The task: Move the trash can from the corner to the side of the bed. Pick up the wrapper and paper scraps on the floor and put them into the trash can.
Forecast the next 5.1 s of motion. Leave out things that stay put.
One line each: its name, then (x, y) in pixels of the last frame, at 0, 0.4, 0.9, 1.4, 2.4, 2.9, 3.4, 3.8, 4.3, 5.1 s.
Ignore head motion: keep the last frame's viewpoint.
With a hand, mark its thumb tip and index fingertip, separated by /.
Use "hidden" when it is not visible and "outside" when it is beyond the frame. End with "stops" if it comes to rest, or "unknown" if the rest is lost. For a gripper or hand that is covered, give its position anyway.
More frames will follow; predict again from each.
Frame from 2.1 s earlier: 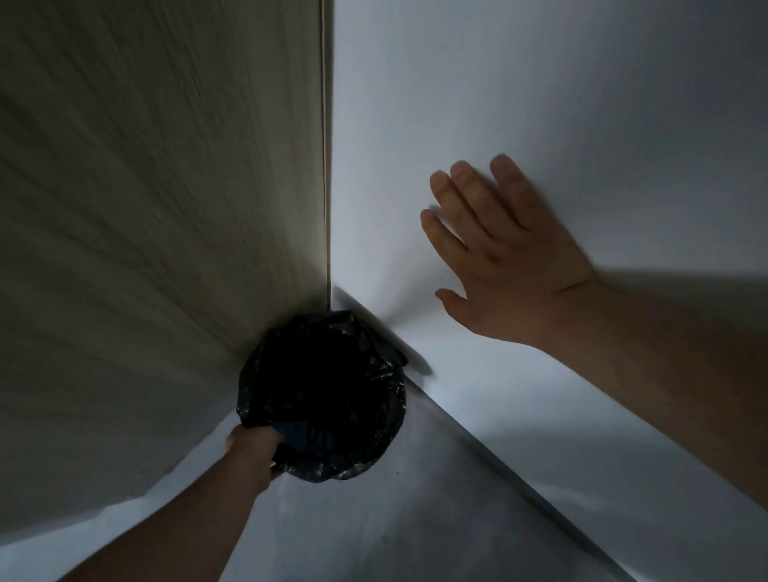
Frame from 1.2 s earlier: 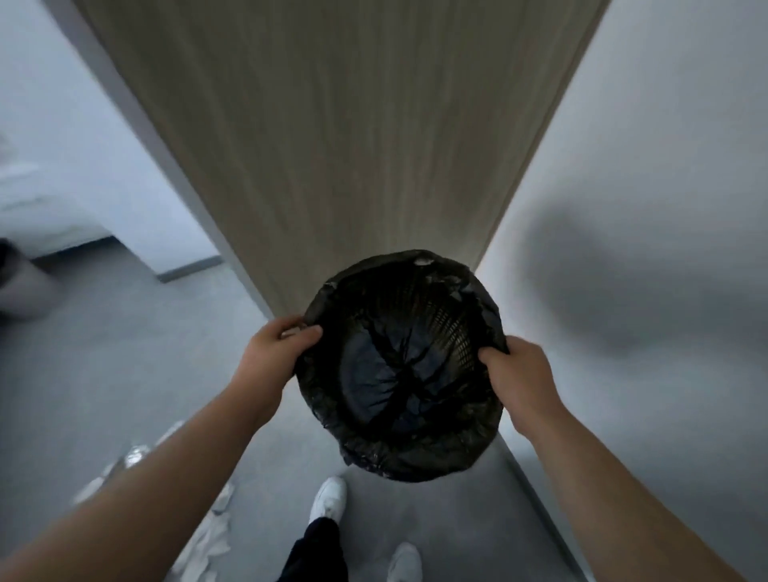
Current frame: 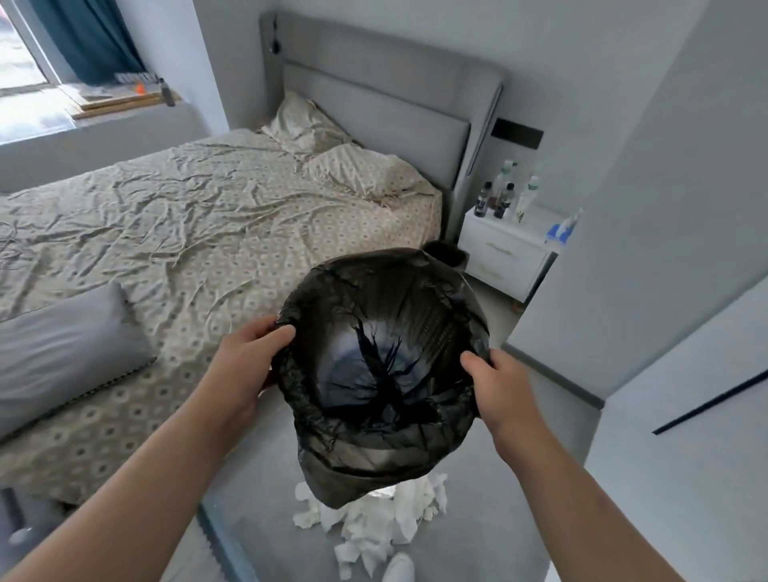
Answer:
trash can with black liner: (382, 366) (377, 284) (369, 234) (351, 262) (345, 361) (311, 386) (309, 387) (317, 386) stops
silver foil wrapper: (382, 492) (382, 492) (382, 492) (382, 492) (382, 492) (382, 492) (382, 492) (382, 492) (372, 462) (370, 456)
left hand: (294, 328)/(308, 326) (310, 246)/(319, 240) (317, 191)/(324, 190) (318, 227)/(322, 225) (317, 343)/(321, 344) (286, 375)/(290, 372) (285, 372)/(287, 366) (319, 381)/(325, 382) (372, 447)/(364, 447) (365, 448)/(358, 443)
right hand: (461, 353)/(462, 370) (444, 267)/(445, 285) (422, 216)/(420, 230) (383, 259)/(381, 266) (370, 364)/(373, 374) (338, 381)/(338, 377) (334, 384)/(344, 376) (372, 413)/(383, 406) (400, 465)/(398, 465) (404, 480)/(413, 478)

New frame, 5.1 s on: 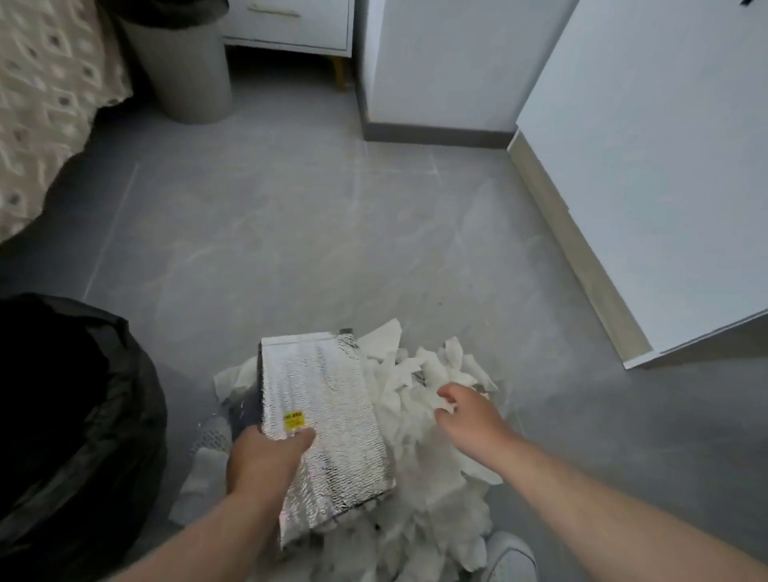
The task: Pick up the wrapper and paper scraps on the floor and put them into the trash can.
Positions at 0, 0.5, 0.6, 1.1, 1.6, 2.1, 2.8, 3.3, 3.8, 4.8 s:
silver foil wrapper: (322, 430) (283, 390) (277, 379) (14, 311) outside outside (30, 368) stops
white crumpled tissue piece: hidden hidden (430, 382) (350, 366) (289, 371) (273, 376) (73, 406) (89, 429) stops
small bunch of white paper scraps: hidden hidden hidden hidden hidden hidden hidden hidden (233, 434) (355, 404)
left hand: (316, 432)/(287, 436) (270, 388)/(262, 372) (261, 384)/(254, 366) outside outside outside outside outside (203, 449)/(227, 388) (345, 407)/(323, 383)
right hand: (436, 409)/(437, 389) (414, 420)/(404, 412) (419, 413)/(414, 414) (326, 349)/(322, 347) (248, 342)/(235, 331) (226, 348)/(207, 344) (6, 375)/outside (40, 405)/(12, 370) (380, 379)/(367, 379) (429, 463)/(425, 445)

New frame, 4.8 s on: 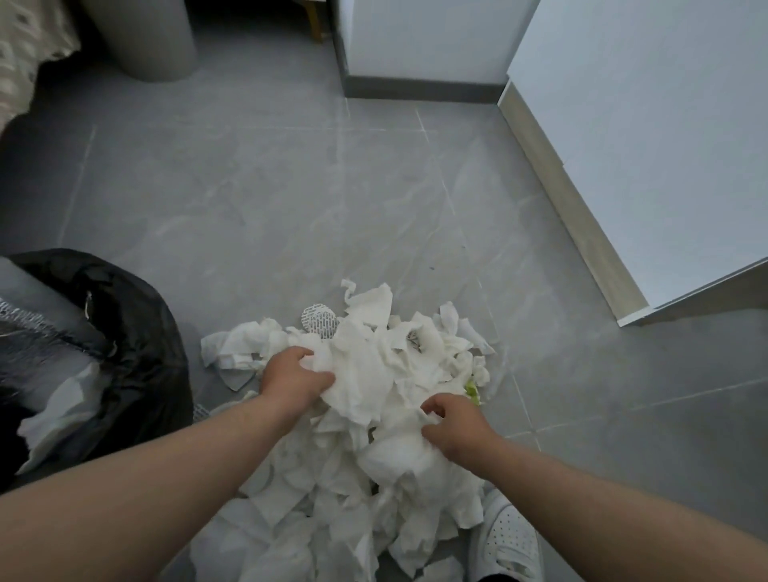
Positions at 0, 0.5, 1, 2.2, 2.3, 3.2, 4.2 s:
small bunch of white paper scraps: (348, 372) (317, 364) (203, 366) (52, 421) outside outside hidden
bunch of white paper scraps: (402, 450) (411, 396) (390, 363) (188, 342) (166, 337) (63, 366) (65, 393)
left hand: (337, 376)/(314, 353) (293, 346)/(301, 325) (183, 348)/(194, 321) (66, 416)/(60, 366) (6, 423)/outside outside (370, 401)/(349, 319)
right hand: (426, 427)/(422, 409) (436, 367)/(419, 353) (384, 328)/(375, 305) (156, 309)/(131, 284) (130, 305)/(106, 275) (71, 432)/(34, 387) (423, 387)/(443, 361)

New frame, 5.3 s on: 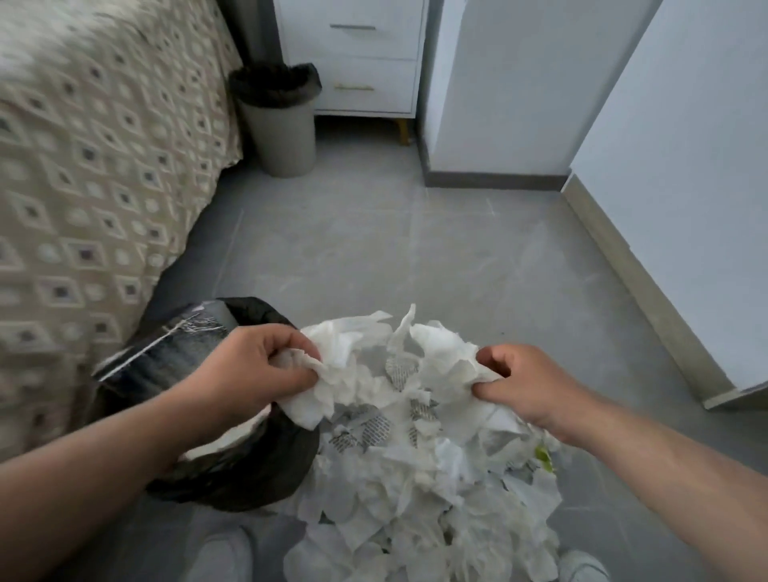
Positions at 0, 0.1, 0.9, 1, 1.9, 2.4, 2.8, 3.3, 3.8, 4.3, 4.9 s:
wad of white paper scraps: (330, 366) (270, 373) (215, 399) (215, 399) hidden hidden hidden hidden hidden hidden hidden
large bunch of white and printed scraps: (454, 378) (448, 391) (365, 353) (321, 335) (240, 391) (205, 389) (205, 389) (205, 389) (205, 389) hidden hidden
thick wad of white paper scraps: hidden hidden hidden hidden hidden (413, 474) (413, 474) (402, 465) (409, 441) (283, 396) (236, 401)
bunch of white and printed scraps: hidden hidden hidden hidden hidden (491, 428) (491, 428) (489, 418) (502, 397) (423, 333) (406, 349)
left hand: (316, 376)/(320, 366) (261, 392)/(262, 382) (175, 419)/(171, 389) (145, 434)/(133, 417) (128, 448)/(103, 397) (397, 466)/(389, 418) (433, 458)/(367, 426) (393, 456)/(385, 436) (400, 432)/(396, 417) (242, 411)/(225, 391) (175, 408)/(194, 395)
right hand: (469, 393)/(461, 371) (456, 393)/(445, 372) (353, 339)/(341, 326) (293, 326)/(282, 312) (180, 421)/(211, 396) (488, 397)/(490, 409) (501, 435)/(511, 411) (481, 443)/(488, 420) (517, 406)/(536, 405) (430, 349)/(439, 342) (405, 360)/(418, 354)

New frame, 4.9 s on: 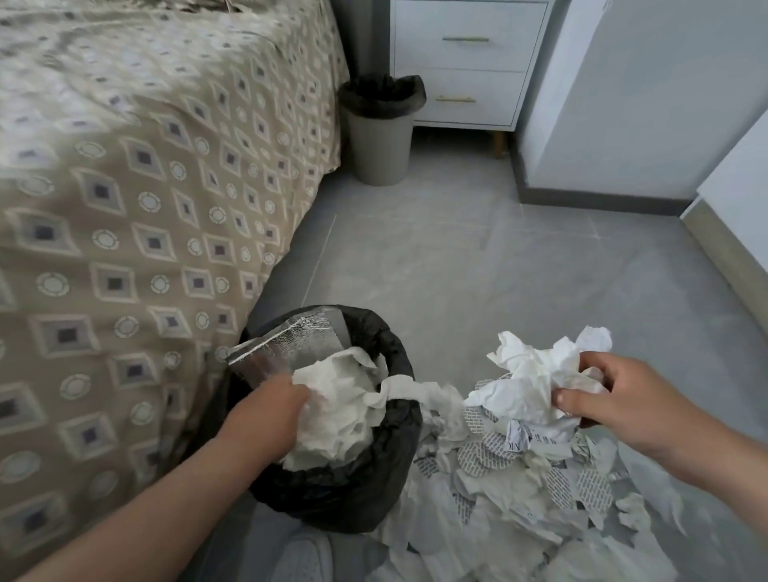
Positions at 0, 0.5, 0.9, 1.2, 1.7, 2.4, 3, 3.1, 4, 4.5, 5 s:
thick wad of white paper scraps: (336, 408) (339, 417) (317, 423) hidden hidden hidden hidden hidden hidden hidden hidden
bunch of white and printed scraps: (540, 386) (543, 390) (449, 393) (295, 414) (308, 415) (385, 402) (385, 402) (385, 402) (385, 402) hidden hidden
bunch of white tissue scraps: hidden hidden hidden hidden hidden (568, 539) (568, 539) (576, 547) (596, 504) (394, 387) (330, 410)
large crumpled white tissue wad: hidden hidden hidden hidden hidden outside outside outside (712, 541) (629, 468) (541, 447)
left hand: (291, 409)/(306, 397) (331, 416)/(326, 403) (264, 450)/(239, 425) (265, 485)/(230, 421) (259, 484)/(233, 416) (557, 521)/(541, 440) (525, 525)/(519, 514) (535, 545)/(519, 508) (544, 442)/(545, 443) (368, 392)/(368, 388) (304, 429)/(287, 442)
right hand: (551, 401)/(564, 397) (555, 404)/(564, 400) (465, 417)/(479, 410) (309, 408)/(321, 405) (298, 433)/(318, 404) (654, 531)/(656, 530) (630, 561)/(634, 530) (609, 574)/(631, 531) (683, 492)/(688, 487) (610, 445)/(607, 422) (534, 428)/(535, 401)

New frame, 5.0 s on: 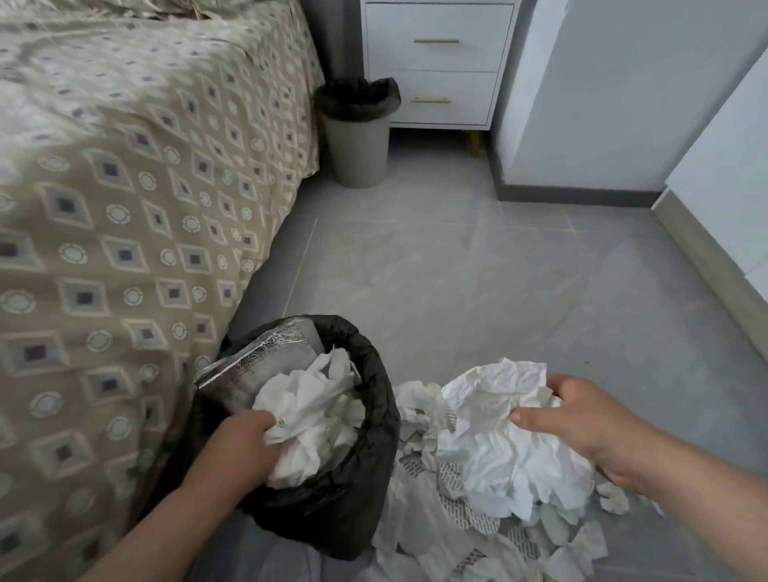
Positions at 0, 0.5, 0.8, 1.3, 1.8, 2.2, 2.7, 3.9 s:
bunch of white tissue scraps: (310, 414) (294, 424) (294, 424) hidden hidden hidden hidden hidden
large crumpled white tissue wad: (514, 438) (499, 425) (405, 389) (266, 406) (300, 422) (331, 422) stops
small handful of torn white scraps: hidden hidden hidden hidden hidden hidden (583, 484) (550, 478)
left hand: (285, 434)/(268, 448) (275, 478)/(219, 410) (262, 479)/(210, 410) (265, 480)/(207, 409) (269, 487)/(204, 409) (370, 411)/(361, 343) (508, 530)/(480, 460) (451, 512)/(458, 520)
right hand: (507, 420)/(509, 393) (500, 410)/(495, 387) (403, 372)/(398, 347) (282, 385)/(299, 327) (275, 453)/(309, 395) (456, 389)/(450, 362) (617, 487)/(601, 470) (559, 506)/(568, 513)

